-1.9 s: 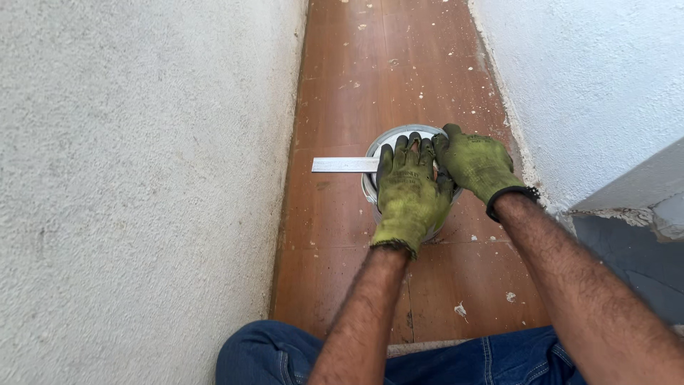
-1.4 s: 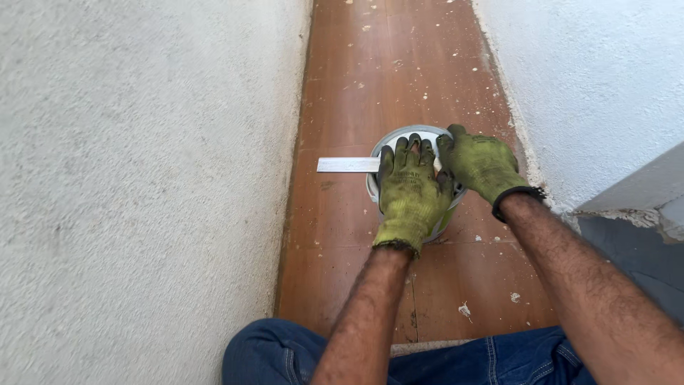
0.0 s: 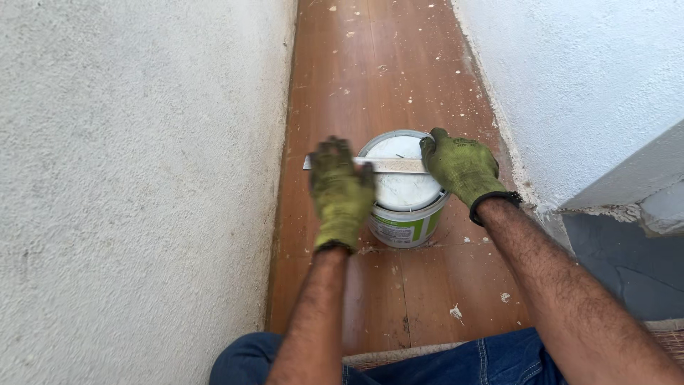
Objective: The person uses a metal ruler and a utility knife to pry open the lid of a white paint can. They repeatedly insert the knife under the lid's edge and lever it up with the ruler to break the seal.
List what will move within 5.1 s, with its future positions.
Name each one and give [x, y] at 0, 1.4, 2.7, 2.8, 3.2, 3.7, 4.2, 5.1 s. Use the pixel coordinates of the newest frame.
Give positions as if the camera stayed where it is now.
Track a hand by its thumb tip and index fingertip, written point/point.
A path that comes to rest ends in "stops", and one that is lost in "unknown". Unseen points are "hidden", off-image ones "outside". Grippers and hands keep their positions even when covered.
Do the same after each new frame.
round abrasive disc with yellow-orange label: hidden hidden hidden hidden [353, 192] [352, 191] [359, 190] [371, 187]
left hand: [371, 162]/[345, 139] [403, 159]/[382, 130] [313, 167]/[320, 159] [316, 171]/[325, 163] [313, 169]/[330, 181] [314, 171]/[327, 182] [316, 176]/[328, 181] [330, 178]/[338, 188]
right hand: [429, 142]/[438, 140] [427, 143]/[433, 139] [392, 218]/[375, 192] [401, 217]/[379, 195] [354, 205]/[350, 175] [347, 198]/[343, 171] [335, 205]/[334, 179] [365, 211]/[361, 181]

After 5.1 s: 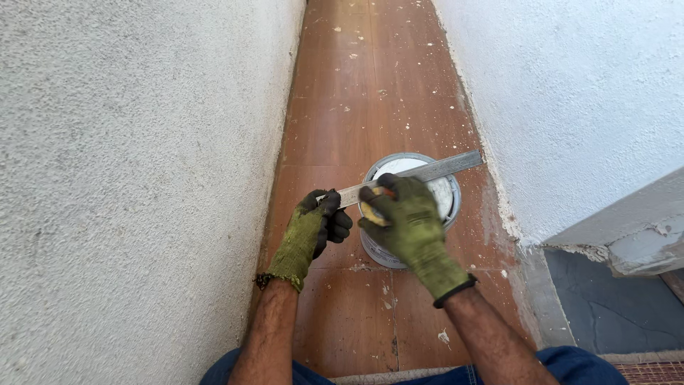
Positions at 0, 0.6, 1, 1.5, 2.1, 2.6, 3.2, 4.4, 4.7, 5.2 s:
flat metal ruler: [398, 181] [389, 183] [376, 184] [376, 183] [371, 185] [371, 185] [374, 188] [384, 203] [392, 204] [385, 204]
round abrasive disc with yellow-orange label: [376, 205] [439, 184] [453, 192] [294, 164] [425, 186] [427, 184] [419, 191] [437, 197] [380, 222] [441, 202]
left hand: [335, 191]/[340, 202] [319, 191]/[323, 198] [294, 187]/[297, 188] [285, 185]/[300, 192] [307, 185]/[302, 181] [306, 186]/[305, 186] [313, 189]/[311, 190] [290, 201]/[308, 215] [319, 200]/[323, 215] [321, 206]/[324, 212]
right hand: [367, 228]/[367, 197] [429, 184]/[440, 166] [469, 172]/[463, 163] [308, 139]/[301, 134] [443, 183]/[429, 167] [432, 189]/[413, 174] [422, 192]/[408, 178] [425, 205]/[433, 178] [379, 233]/[377, 203] [424, 205]/[429, 186]

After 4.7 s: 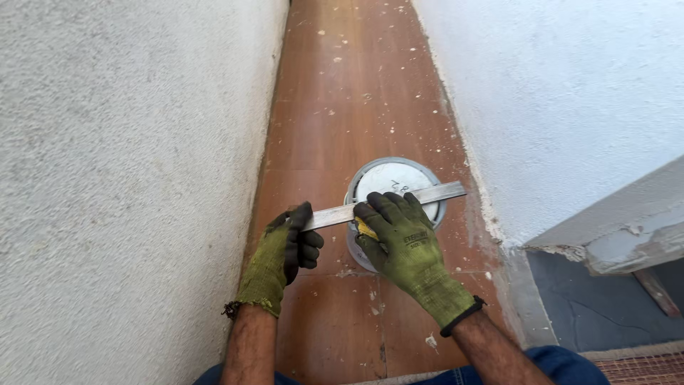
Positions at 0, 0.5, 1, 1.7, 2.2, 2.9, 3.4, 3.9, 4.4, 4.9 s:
flat metal ruler: [379, 207] [372, 208] [375, 207] [378, 205] [380, 208] [370, 214] [366, 211] [356, 208] [354, 211] [340, 210]
round abrasive disc with yellow-orange label: [368, 227] [428, 206] [374, 223] [371, 218] [388, 214] [421, 208] [436, 206] [435, 202] [441, 215] [441, 210]
left hand: [306, 205]/[311, 220] [308, 211]/[311, 217] [313, 213]/[312, 218] [314, 210]/[315, 218] [315, 211]/[312, 219] [349, 228]/[349, 205] [338, 230]/[338, 209] [340, 221]/[360, 203] [340, 220]/[357, 208] [410, 212]/[405, 200]
right hand: [367, 237]/[364, 208] [411, 208]/[415, 190] [378, 219]/[375, 197] [373, 219]/[370, 194] [387, 223]/[388, 201] [400, 213]/[406, 193] [422, 208]/[424, 190] [423, 211]/[424, 188] [428, 218]/[431, 196] [429, 217]/[432, 192]

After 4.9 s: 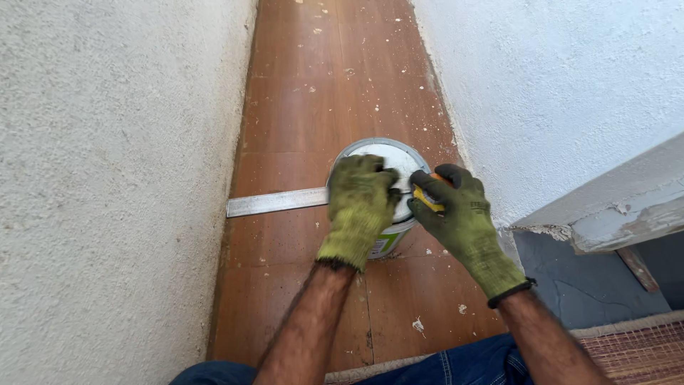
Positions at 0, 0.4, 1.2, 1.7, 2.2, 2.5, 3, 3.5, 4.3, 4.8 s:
round abrasive disc with yellow-orange label: [430, 194] [427, 182] [415, 202] [415, 196] [403, 192] [413, 188] [400, 191] [400, 188] [436, 175] [406, 180]
left hand: [398, 196]/[393, 183] [401, 194]/[402, 177] [394, 195]/[390, 173] [377, 189]/[390, 169] [374, 190]/[390, 173] [378, 190]/[389, 169] [375, 193]/[389, 160] [380, 188]/[391, 158] [374, 191]/[392, 157] [381, 189]/[391, 155]
right hand: [418, 201]/[421, 174] [415, 195]/[418, 169] [405, 210]/[407, 183] [401, 209]/[406, 183] [398, 202]/[403, 175] [397, 198]/[404, 173] [395, 200]/[397, 173] [399, 206]/[406, 172] [441, 169]/[450, 153] [391, 202]/[397, 176]

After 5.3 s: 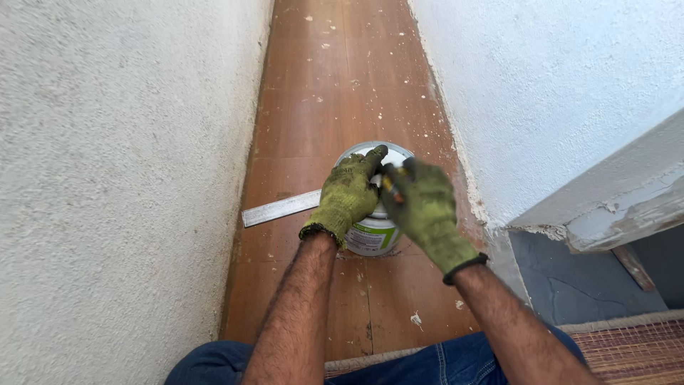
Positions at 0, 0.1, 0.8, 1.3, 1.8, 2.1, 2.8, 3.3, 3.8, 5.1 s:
flat metal ruler: [326, 197] [324, 197] [333, 192] [336, 187] [337, 182] [336, 181] [336, 183] [353, 188] stops
round abrasive disc with yellow-orange label: [392, 187] [398, 188] [396, 185] [399, 179] [389, 179] [399, 173] [397, 189] [397, 190] stops
left hand: [377, 183]/[383, 149] [373, 187]/[381, 150] [326, 205]/[308, 171] [319, 205]/[329, 179] [332, 197]/[337, 169] [330, 195]/[336, 170] [329, 196]/[337, 174] [346, 202]/[356, 177] [371, 204]/[359, 183] [370, 202]/[361, 176]
right hand: [387, 196]/[391, 171] [388, 193]/[392, 169] [385, 195]/[391, 173] [384, 188]/[389, 168] [375, 188]/[383, 164] [385, 187]/[390, 162] [383, 195]/[391, 169] [384, 199]/[394, 171] [388, 204]/[392, 176] [390, 205]/[397, 183]

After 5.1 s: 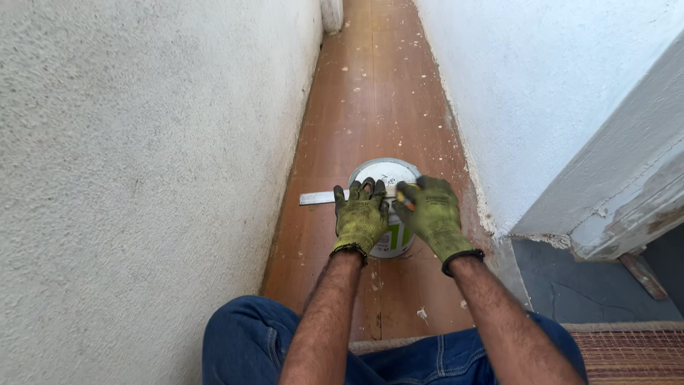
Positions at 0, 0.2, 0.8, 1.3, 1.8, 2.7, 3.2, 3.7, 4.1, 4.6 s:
flat metal ruler: [374, 192] [373, 194] [373, 193] [373, 186] [377, 187] [390, 177] stops
round abrasive disc with yellow-orange label: [405, 198] [401, 200] [403, 194] [399, 190] [403, 189] [404, 178] [401, 179] stops
left hand: [383, 203]/[378, 184] [384, 203]/[379, 184] [385, 200]/[380, 181] [385, 206]/[379, 175] [388, 202]/[382, 175] [390, 177]/[391, 169] [384, 174]/[381, 168] stops
right hand: [399, 206]/[406, 189] [394, 208]/[397, 189] [396, 200]/[399, 180] [392, 199]/[395, 177] [396, 195]/[399, 176] [397, 182]/[403, 166] [394, 181]/[402, 166] [391, 180]/[398, 165] [393, 180]/[401, 165] [390, 187]/[392, 171]

